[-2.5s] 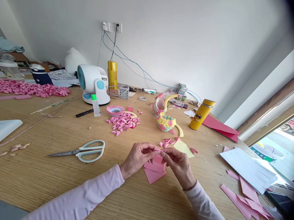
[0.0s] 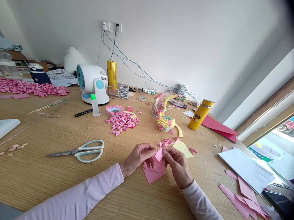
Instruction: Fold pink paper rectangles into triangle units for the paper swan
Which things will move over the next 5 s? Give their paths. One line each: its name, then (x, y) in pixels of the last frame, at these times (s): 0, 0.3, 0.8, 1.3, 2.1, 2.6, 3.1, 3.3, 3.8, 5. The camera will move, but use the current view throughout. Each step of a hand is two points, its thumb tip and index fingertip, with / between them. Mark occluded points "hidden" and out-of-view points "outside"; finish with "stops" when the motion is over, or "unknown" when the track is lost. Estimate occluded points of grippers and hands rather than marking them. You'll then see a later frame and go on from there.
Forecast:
small pink folding paper: (159, 155) (159, 156) (153, 147) (153, 146) (156, 146) (159, 145) (162, 151) (161, 152) (160, 157) (159, 157)
left hand: (158, 150)/(159, 155) (160, 155)/(160, 152) (157, 148)/(153, 148) (157, 147)/(154, 156) (162, 156)/(159, 156) (160, 152)/(159, 155) (161, 154)/(160, 157) (160, 153)/(160, 158) (159, 153)/(160, 159) (160, 154)/(159, 156)
right hand: (163, 151)/(160, 152) (163, 152)/(161, 152) (161, 153)/(160, 153) (162, 157)/(156, 155) (161, 152)/(161, 155) (160, 152)/(161, 157) (163, 150)/(163, 149) (163, 153)/(162, 151) (163, 157)/(161, 157) (162, 154)/(161, 157)

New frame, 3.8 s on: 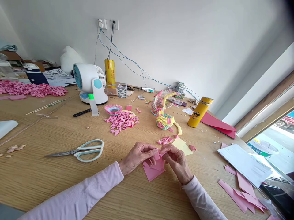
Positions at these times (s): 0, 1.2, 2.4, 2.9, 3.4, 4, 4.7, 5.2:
small pink folding paper: (159, 155) (158, 155) (158, 150) (161, 149) (161, 150) (159, 147) (155, 144) (157, 147)
left hand: (158, 151)/(159, 156) (160, 152)/(159, 154) (157, 147)/(156, 148) (160, 152)/(156, 149) (161, 152)/(157, 149) (159, 149)/(155, 147) (153, 142)/(153, 143) (155, 146)/(154, 145)
right hand: (162, 154)/(161, 155) (161, 151)/(160, 154) (159, 152)/(155, 157) (161, 150)/(160, 156) (162, 151)/(163, 159) (162, 150)/(164, 151) (159, 151)/(161, 155) (162, 151)/(161, 150)

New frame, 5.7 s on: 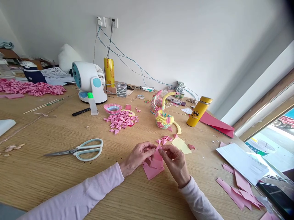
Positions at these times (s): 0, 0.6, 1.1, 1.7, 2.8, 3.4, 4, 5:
left hand: (159, 149)/(159, 150) (157, 146)/(158, 149) (159, 150)/(161, 155) (157, 153)/(159, 157) (156, 153)/(157, 159) (157, 151)/(159, 153) (158, 150)/(156, 152) (157, 145)/(158, 149)
right hand: (160, 151)/(159, 152) (158, 151)/(160, 143) (159, 151)/(157, 151) (160, 149)/(160, 154) (159, 152)/(158, 155) (159, 150)/(157, 153) (159, 150)/(156, 152) (160, 150)/(159, 149)

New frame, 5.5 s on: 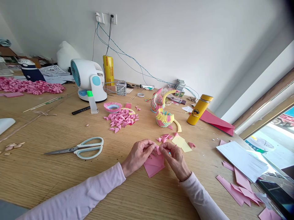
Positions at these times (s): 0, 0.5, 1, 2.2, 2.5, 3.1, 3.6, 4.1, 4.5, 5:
small pink folding paper: (157, 150) (157, 151) (157, 151) (159, 148) (157, 150) (159, 149) (158, 151) (157, 151) (157, 147) (156, 144)
left hand: (158, 145)/(159, 149) (158, 147)/(159, 150) (158, 147)/(157, 150) (160, 147)/(158, 148) (160, 149)/(157, 149) (159, 148)/(159, 151) (161, 151)/(158, 153) (160, 150)/(157, 151) (159, 149)/(155, 143) (159, 148)/(158, 149)
right hand: (160, 147)/(160, 152) (160, 148)/(159, 152) (160, 148)/(157, 151) (160, 149)/(159, 147) (160, 148)/(160, 149) (160, 149)/(159, 149) (160, 149)/(159, 154) (161, 153)/(157, 151) (162, 150)/(161, 155) (157, 148)/(159, 155)

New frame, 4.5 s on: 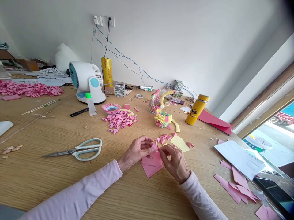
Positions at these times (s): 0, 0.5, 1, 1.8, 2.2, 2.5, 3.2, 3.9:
small pink folding paper: (155, 147) (154, 144) (153, 147) (153, 150) (152, 150) (152, 150) (153, 129) (154, 128)
left hand: (157, 149)/(154, 143) (157, 148)/(156, 150) (157, 148)/(155, 154) (157, 156)/(157, 161) (158, 157)/(156, 161) (158, 157)/(158, 161) (160, 132)/(161, 137) (159, 127)/(157, 130)
right hand: (160, 150)/(159, 155) (155, 148)/(157, 156) (158, 152)/(153, 151) (158, 155)/(156, 158) (156, 155)/(156, 157) (156, 154)/(157, 151) (158, 132)/(157, 134) (159, 127)/(157, 130)

